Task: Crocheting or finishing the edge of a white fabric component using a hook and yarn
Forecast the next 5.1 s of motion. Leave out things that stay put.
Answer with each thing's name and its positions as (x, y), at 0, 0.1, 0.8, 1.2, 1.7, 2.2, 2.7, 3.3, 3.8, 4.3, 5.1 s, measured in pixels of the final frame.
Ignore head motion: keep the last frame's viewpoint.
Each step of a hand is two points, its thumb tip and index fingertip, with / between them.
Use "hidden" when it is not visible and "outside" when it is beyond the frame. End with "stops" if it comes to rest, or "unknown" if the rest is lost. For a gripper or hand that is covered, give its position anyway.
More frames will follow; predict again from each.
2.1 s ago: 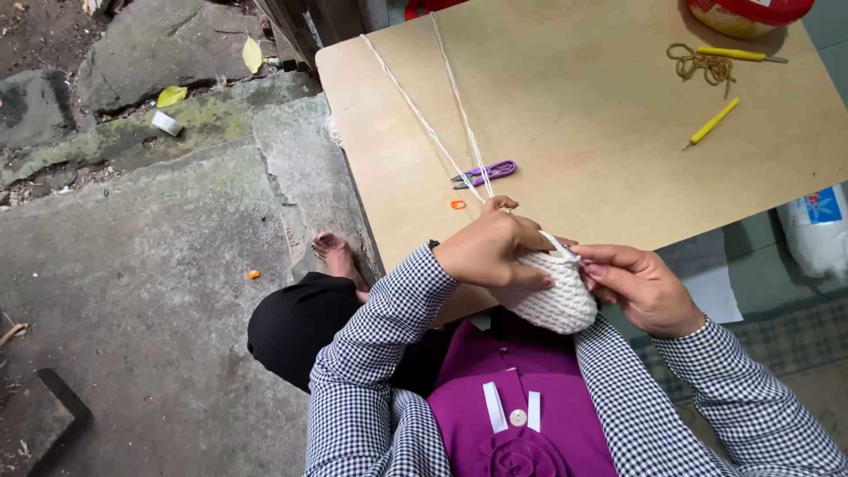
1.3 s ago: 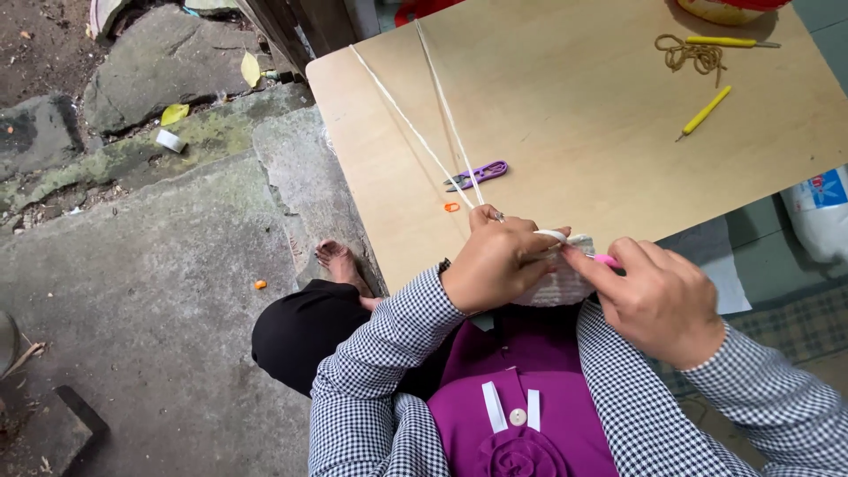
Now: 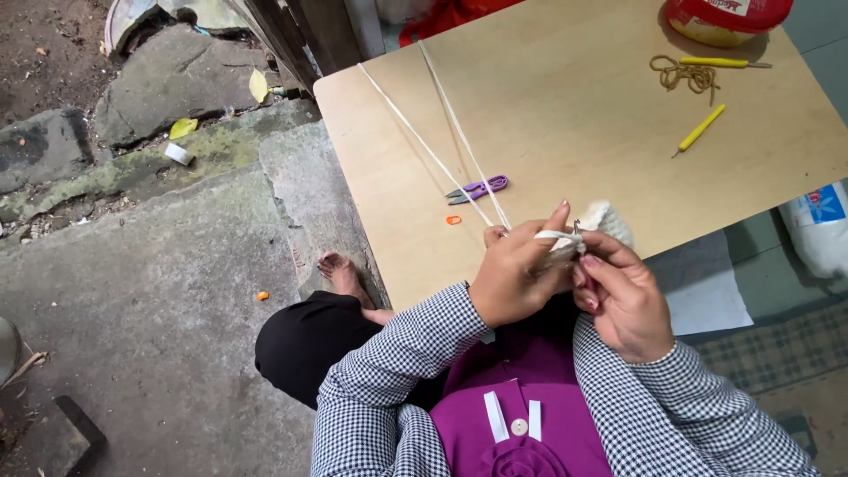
white crocheted piece: (594, 236) (592, 234) (558, 309) (549, 323) (546, 332) (544, 335) (561, 326) (557, 285) (557, 297) (559, 285) (564, 255)
pink-handled crochet hook: (584, 254) (581, 255) (600, 270) (616, 273) (615, 279) (618, 285) (580, 279) (605, 272) (588, 270) (612, 272) (591, 252)
left hand: (566, 265)/(569, 212) (572, 274)/(569, 207) (541, 297)/(523, 268) (529, 300)/(588, 273) (528, 308)/(599, 292) (531, 312)/(584, 305) (552, 308)/(556, 306) (539, 278)/(545, 266) (543, 281)/(550, 273) (541, 274)/(543, 264) (548, 266)/(548, 247)
right hand: (586, 263)/(579, 239) (585, 269)/(581, 246) (606, 275)/(600, 264) (625, 281)/(609, 275) (632, 283)/(609, 282) (626, 289)/(615, 279) (588, 288)/(564, 272) (619, 271)/(571, 266) (610, 278)/(579, 263) (626, 271)/(575, 264) (599, 262)/(586, 253)

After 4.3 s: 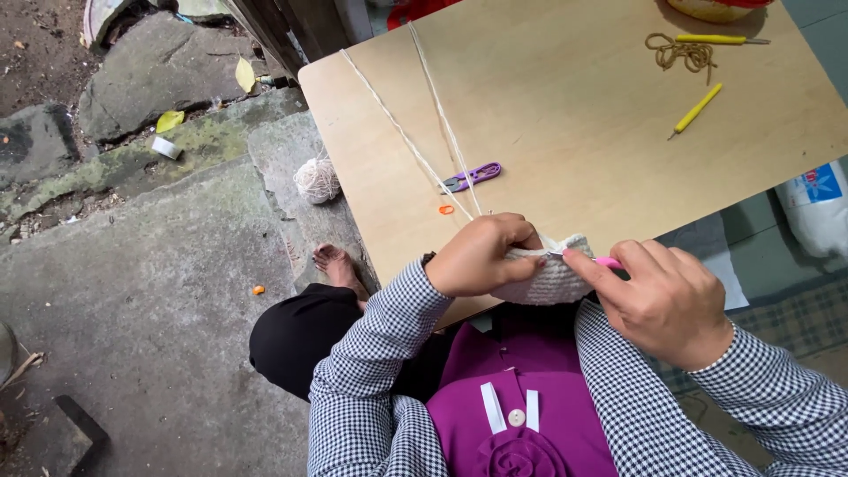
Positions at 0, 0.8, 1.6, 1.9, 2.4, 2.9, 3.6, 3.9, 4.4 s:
white crocheted piece: (551, 274) (557, 244) (559, 231) (582, 228) (560, 292) (543, 317) (566, 289) (568, 240) (560, 307)
pink-handled crochet hook: (604, 261) (583, 240) (578, 250) (583, 245) (599, 257) (611, 269) (608, 268) (606, 266) (594, 265)
left hand: (533, 264)/(535, 254) (540, 256)/(540, 236) (553, 246)/(565, 218) (575, 264)/(565, 212) (550, 279)/(532, 267) (529, 295)/(566, 279) (564, 283)/(584, 230) (564, 262)/(584, 223) (552, 286)/(546, 271)
right hand: (619, 260)/(568, 253) (592, 250)/(579, 242) (587, 258)/(570, 234) (587, 258)/(578, 229) (608, 262)/(602, 252) (629, 278)/(605, 271) (615, 274)/(611, 262) (608, 267)/(606, 258) (602, 268)/(591, 258)

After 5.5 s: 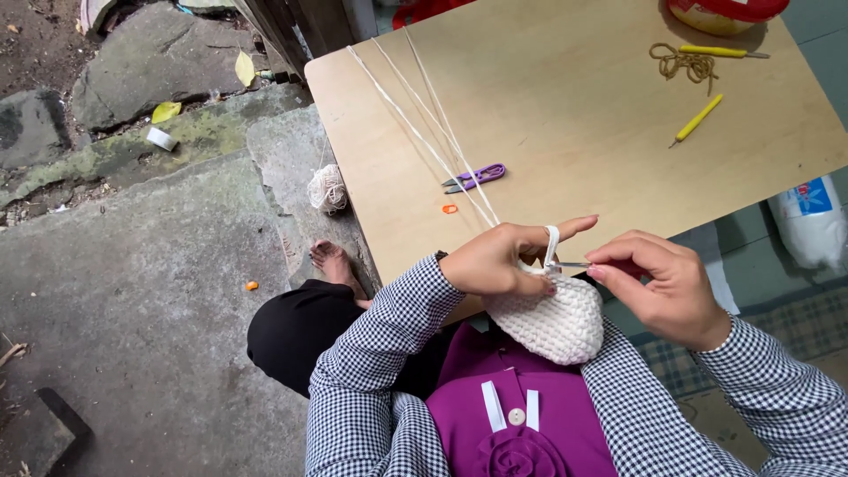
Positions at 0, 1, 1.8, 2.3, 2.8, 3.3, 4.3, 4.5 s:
white crocheted piece: (554, 318) (549, 280) (568, 209) (549, 266) (585, 212) (559, 289) (534, 323) (533, 326)
pink-handled crochet hook: (596, 265) (608, 253) (564, 225) (602, 252) (575, 241) (602, 250) (610, 267) (610, 271)
left hand: (548, 291)/(586, 257) (539, 262)/(552, 249) (550, 237)/(549, 214) (541, 253)/(545, 238) (564, 250)/(573, 224) (539, 279)/(529, 271) (527, 292)/(569, 295) (526, 294)/(566, 298)
right hand: (593, 272)/(589, 261) (617, 250)/(567, 250) (569, 234)/(575, 217) (606, 267)/(584, 249) (580, 253)/(573, 226) (609, 256)/(604, 247) (626, 273)/(605, 268) (619, 274)/(598, 271)

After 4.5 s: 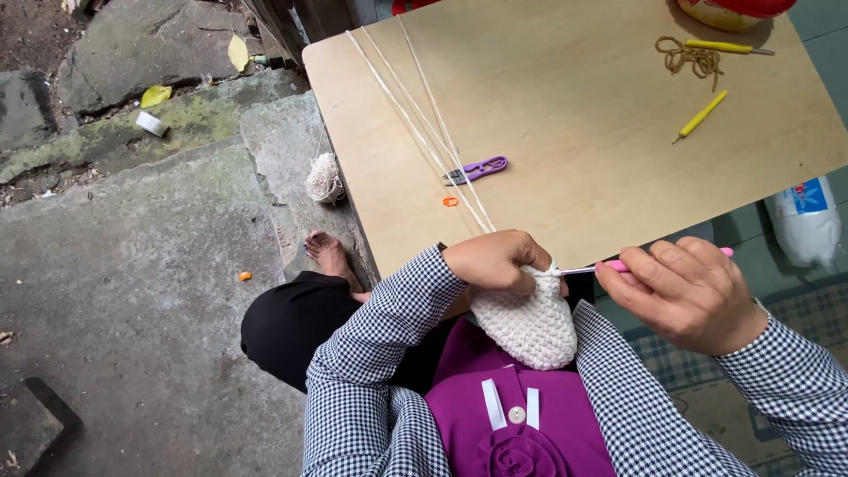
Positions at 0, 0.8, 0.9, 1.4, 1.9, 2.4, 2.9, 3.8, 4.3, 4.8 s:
white crocheted piece: (531, 321) (527, 324) (532, 318) (561, 291) (553, 264) (556, 263) (558, 217) (567, 226) (560, 260) (553, 220)
pink-handled crochet hook: (612, 266) (610, 277) (602, 272) (588, 258) (588, 243) (614, 256) (566, 223) (576, 248) (596, 243) (594, 252)
left hand: (525, 288)/(565, 293) (526, 293)/(517, 283) (529, 291)/(555, 302) (551, 278)/(535, 269) (555, 256)/(574, 220) (544, 256)/(576, 226) (556, 237)/(556, 209) (560, 248)/(578, 229) (554, 262)/(554, 241) (568, 248)/(582, 200)
right hand: (621, 270)/(600, 266) (611, 281)/(605, 273) (603, 277)/(589, 263) (593, 269)/(569, 248) (624, 255)/(586, 237) (629, 252)/(575, 241) (572, 233)/(575, 217) (582, 251)/(564, 240) (589, 248)/(599, 227) (592, 258)/(602, 248)

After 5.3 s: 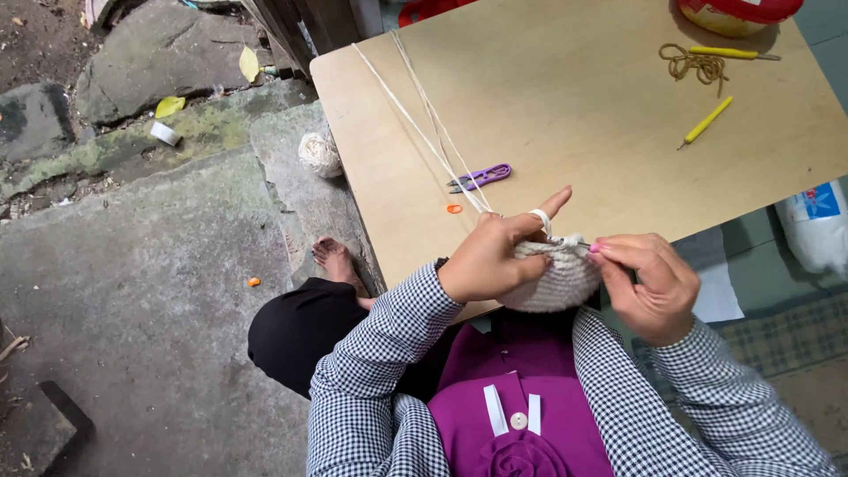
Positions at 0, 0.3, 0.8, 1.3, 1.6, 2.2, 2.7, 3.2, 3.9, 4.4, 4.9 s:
white crocheted piece: (556, 278) (551, 296) (544, 319) (561, 305) (554, 315) (549, 321) (550, 324) (553, 321) (560, 296) (555, 269) (556, 252)
pink-handled crochet hook: (596, 248) (610, 258) (622, 270) (614, 274) (621, 271) (627, 277) (628, 273) (639, 279) (596, 263) (590, 258) (616, 263)
left hand: (537, 261)/(533, 252) (541, 279)/(558, 267) (538, 293)/(552, 290) (540, 291)/(541, 280) (536, 297)/(543, 284) (535, 301)/(581, 291) (546, 300)/(564, 293) (548, 297)/(588, 282) (554, 281)/(562, 261) (545, 265)/(573, 226) (543, 263)/(575, 222)
right hand: (593, 252)/(601, 249) (613, 264)/(613, 259) (632, 275)/(626, 272) (613, 283)/(615, 273) (625, 280)/(624, 271) (629, 284)/(633, 275) (636, 282)/(635, 276) (641, 286)/(640, 273) (608, 273)/(579, 255) (615, 267)/(582, 249) (628, 265)/(576, 248)

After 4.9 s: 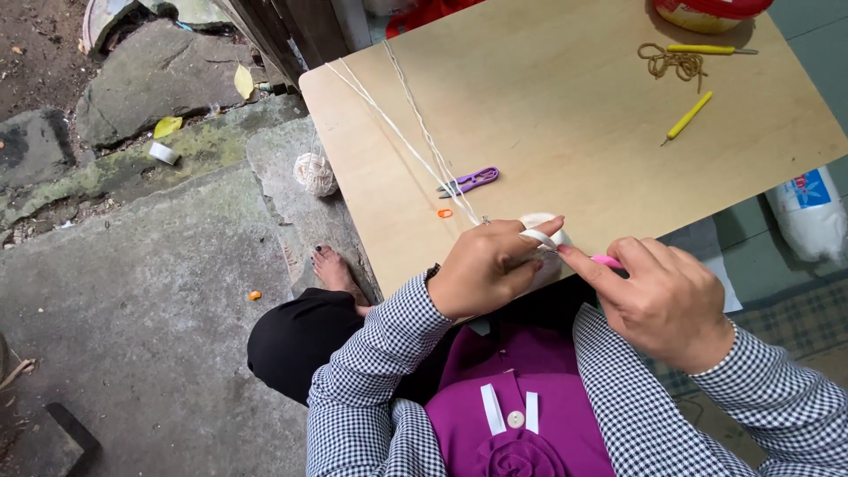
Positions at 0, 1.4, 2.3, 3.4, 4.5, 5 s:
white crocheted piece: (543, 252) (546, 250) (550, 267) (546, 306) (528, 236) (537, 258)
pink-handled crochet hook: (602, 260) (586, 268) (589, 253) (599, 274) (598, 265) (571, 243)
left hand: (533, 263)/(560, 221) (524, 263)/(552, 247) (548, 266)/(548, 249) (545, 290)/(563, 283) (548, 268)/(570, 238) (549, 261)/(550, 232)
right hand: (614, 261)/(562, 246) (593, 277)/(582, 265) (582, 258)/(593, 244) (602, 281)/(585, 260) (609, 267)/(564, 253) (575, 253)/(570, 246)

